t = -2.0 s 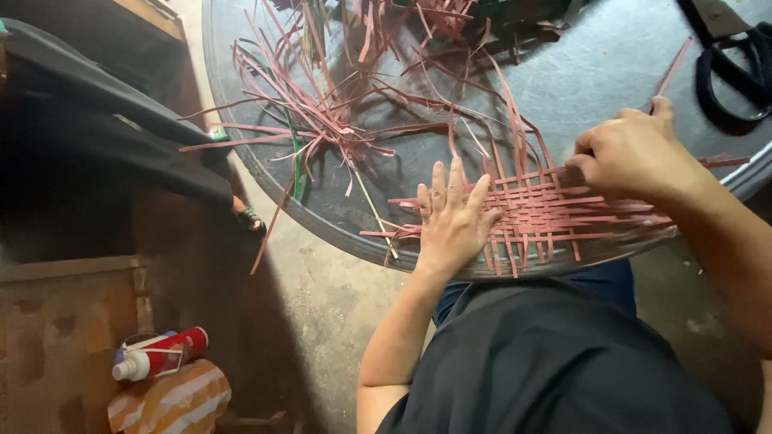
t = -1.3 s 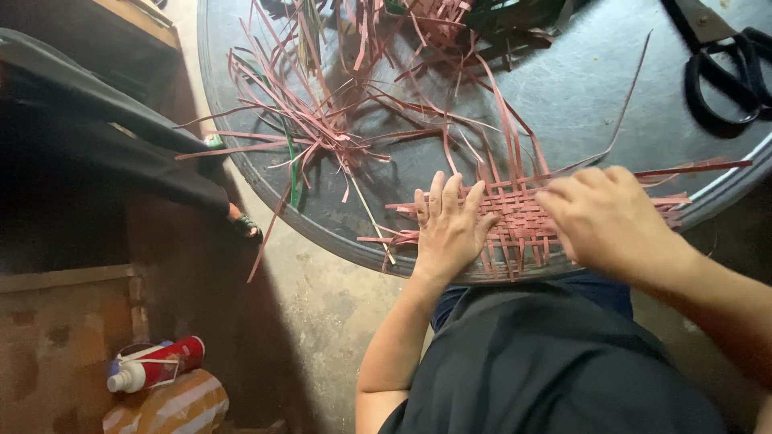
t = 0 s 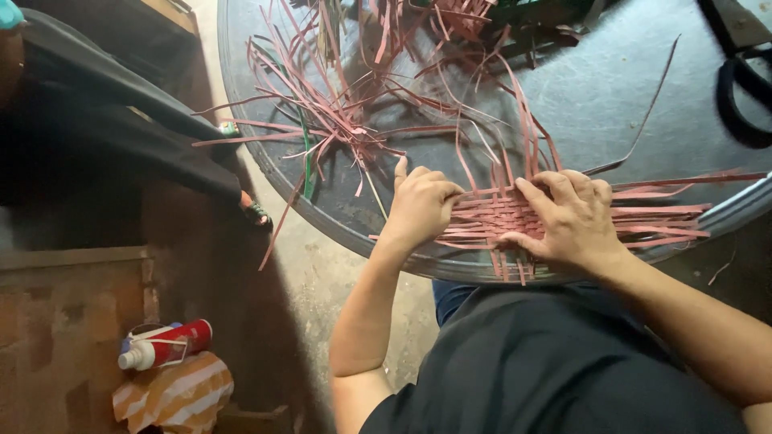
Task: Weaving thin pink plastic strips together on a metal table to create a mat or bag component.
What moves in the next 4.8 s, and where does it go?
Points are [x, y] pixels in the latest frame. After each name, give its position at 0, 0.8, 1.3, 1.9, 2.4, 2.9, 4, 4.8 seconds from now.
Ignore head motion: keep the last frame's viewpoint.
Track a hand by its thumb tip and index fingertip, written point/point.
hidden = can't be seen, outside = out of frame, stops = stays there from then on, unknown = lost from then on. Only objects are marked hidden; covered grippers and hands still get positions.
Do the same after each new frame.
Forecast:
pink woven mat: [507, 217] [520, 216] [523, 215] [518, 214] [518, 216] [518, 215] [541, 216] [540, 214]
left hand: [459, 199]/[459, 196] [510, 226]/[492, 197] [501, 215]/[495, 183] [494, 213]/[487, 185] [495, 214]/[489, 194] [494, 214]/[489, 196] [532, 225]/[522, 188] [531, 226]/[523, 189]
right hand: [505, 235]/[519, 184] [504, 235]/[523, 182] [512, 232]/[521, 185] [508, 235]/[521, 184] [511, 232]/[522, 189] [512, 232]/[523, 191] [549, 220]/[558, 184] [550, 219]/[559, 187]

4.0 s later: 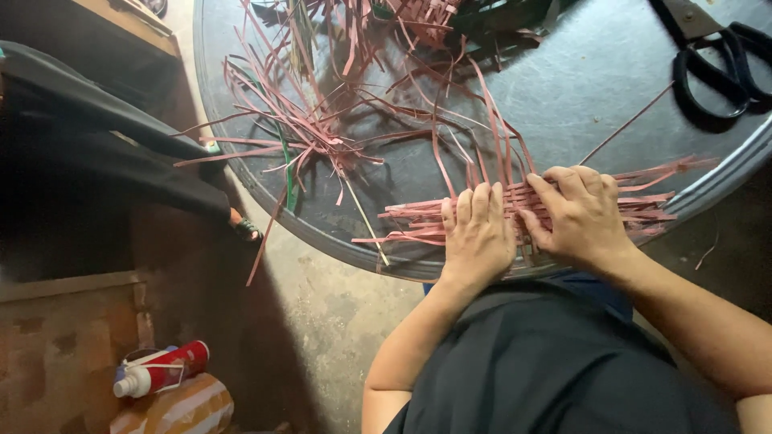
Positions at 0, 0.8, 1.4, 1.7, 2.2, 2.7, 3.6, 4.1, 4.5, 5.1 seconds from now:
pink woven mat: [516, 211] [515, 210] [502, 214] [496, 215] [495, 213] [494, 211] [479, 215] [477, 215] [475, 214] [493, 220]
left hand: [509, 220]/[496, 185] [508, 222]/[497, 186] [484, 224]/[464, 197] [486, 225]/[467, 196] [478, 230]/[476, 191] [479, 229]/[475, 190] [473, 227]/[446, 193] [471, 227]/[453, 191] [471, 225]/[446, 193] [506, 239]/[476, 210]
right hand: [525, 215]/[531, 179] [526, 213]/[531, 182] [523, 212]/[530, 182] [506, 224]/[507, 189] [502, 228]/[500, 187] [500, 226]/[500, 188] [478, 235]/[476, 187] [477, 237]/[473, 191] [480, 237]/[475, 191] [450, 192]/[437, 179]

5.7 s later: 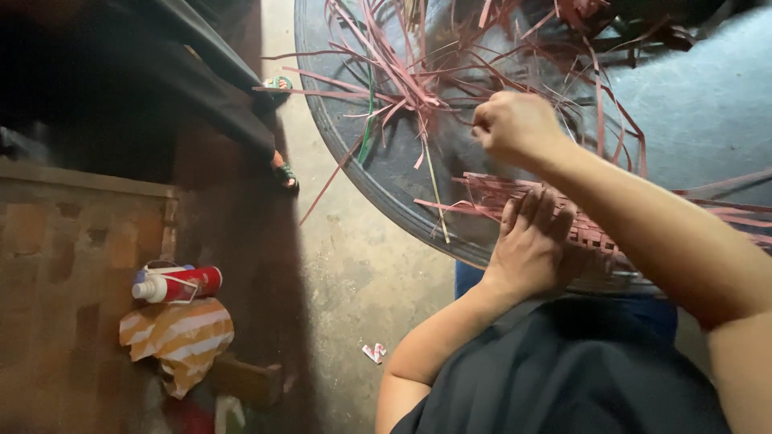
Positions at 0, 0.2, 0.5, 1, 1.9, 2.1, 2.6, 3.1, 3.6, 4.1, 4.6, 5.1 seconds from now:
pink woven mat: [585, 224] [597, 223] [598, 222] [596, 220] [596, 220] [596, 220] [596, 220] [614, 220] [601, 220] stops
long pink plastic strip: [468, 121] [486, 108] [522, 131] [601, 183] [514, 204] [530, 208] [614, 227] [749, 189] [764, 188] outside outside outside
left hand: [580, 253]/[570, 211] [582, 257]/[576, 206] [594, 253]/[576, 207] [589, 242]/[602, 209] [462, 175]/[468, 176] [478, 181]/[481, 180] [610, 229]/[614, 222] [625, 213]/[627, 186] [627, 232]/[631, 195] [629, 231]/[630, 193] stops
right hand: [474, 130]/[479, 129] [517, 107]/[519, 102] unknown

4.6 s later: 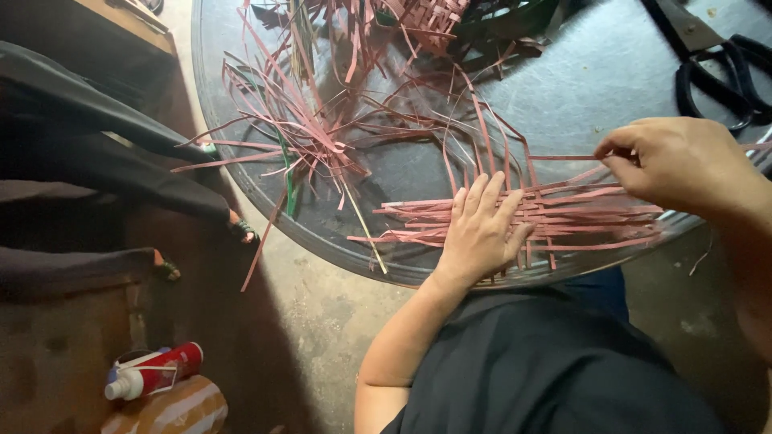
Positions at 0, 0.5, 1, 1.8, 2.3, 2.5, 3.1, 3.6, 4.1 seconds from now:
long pink plastic strip: [637, 156] [641, 156] [645, 156] [653, 142] [652, 141] [649, 142] [648, 141] [646, 141] [649, 148]
left hand: [531, 227]/[519, 192] [532, 227]/[519, 191] [531, 226]/[518, 191] [531, 227]/[521, 187] [531, 225]/[521, 184] [531, 225]/[522, 182] [531, 222]/[522, 188] [534, 222]/[523, 185] [488, 188]/[495, 176]
right hand: [609, 159]/[602, 157] [601, 160]/[598, 153] [598, 159]/[586, 153] [581, 145]/[558, 151] [584, 153]/[562, 162] [567, 151]/[561, 158] [566, 147]/[545, 158] [560, 151]/[546, 158] [552, 151]/[543, 155]

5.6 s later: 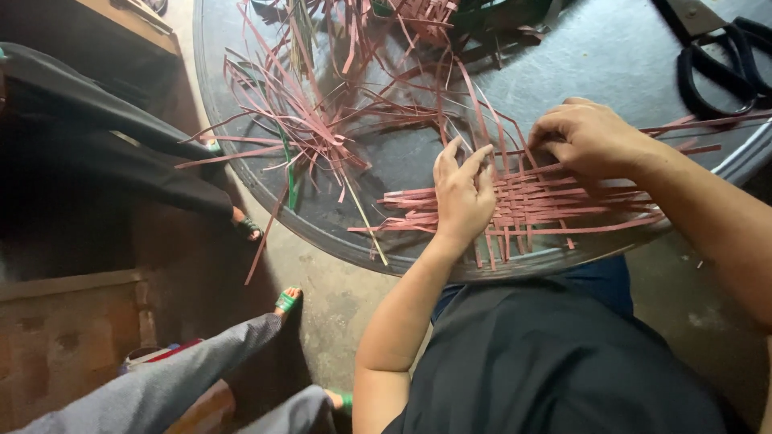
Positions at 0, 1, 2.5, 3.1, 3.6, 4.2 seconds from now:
pink woven mat: [511, 203] [508, 202] [490, 203] stops
long pink plastic strip: [637, 133] [624, 120] [607, 124] stops
left hand: [486, 171]/[491, 149] [482, 164]/[476, 166] [469, 147]/[471, 145] [477, 128]/[472, 130] [469, 167]/[478, 162] [477, 165]/[478, 157]
right hand: [544, 146]/[534, 151] [512, 154]/[506, 155] [497, 156]/[494, 156] stops

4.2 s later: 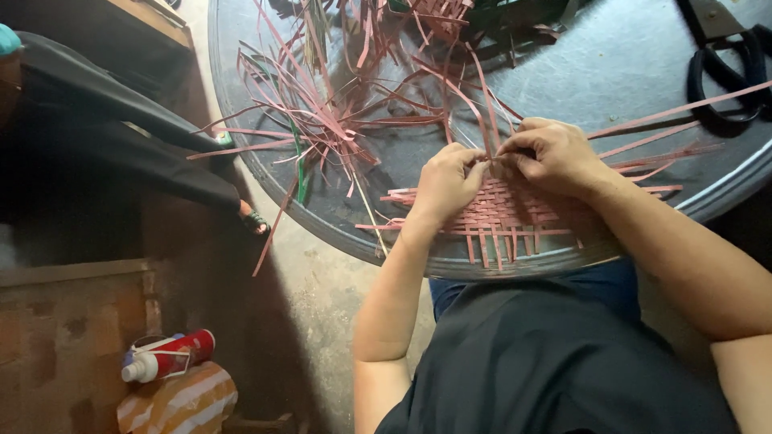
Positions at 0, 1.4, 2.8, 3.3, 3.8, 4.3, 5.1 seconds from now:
long pink plastic strip: [621, 125] [617, 127] [607, 125] [598, 127] [596, 127] [599, 130] [577, 133]
left hand: [487, 165]/[488, 156] [482, 170]/[483, 163] [475, 154]/[473, 157] [473, 160]/[472, 152] [454, 175]/[471, 166] [458, 173]/[473, 163] [435, 180]/[428, 161]
right hand: [508, 158]/[504, 154] [498, 161]/[502, 156] [488, 163]/[488, 161] [486, 162]/[487, 160] [485, 161]/[486, 159] [486, 162]/[488, 160] [493, 168]/[485, 150]

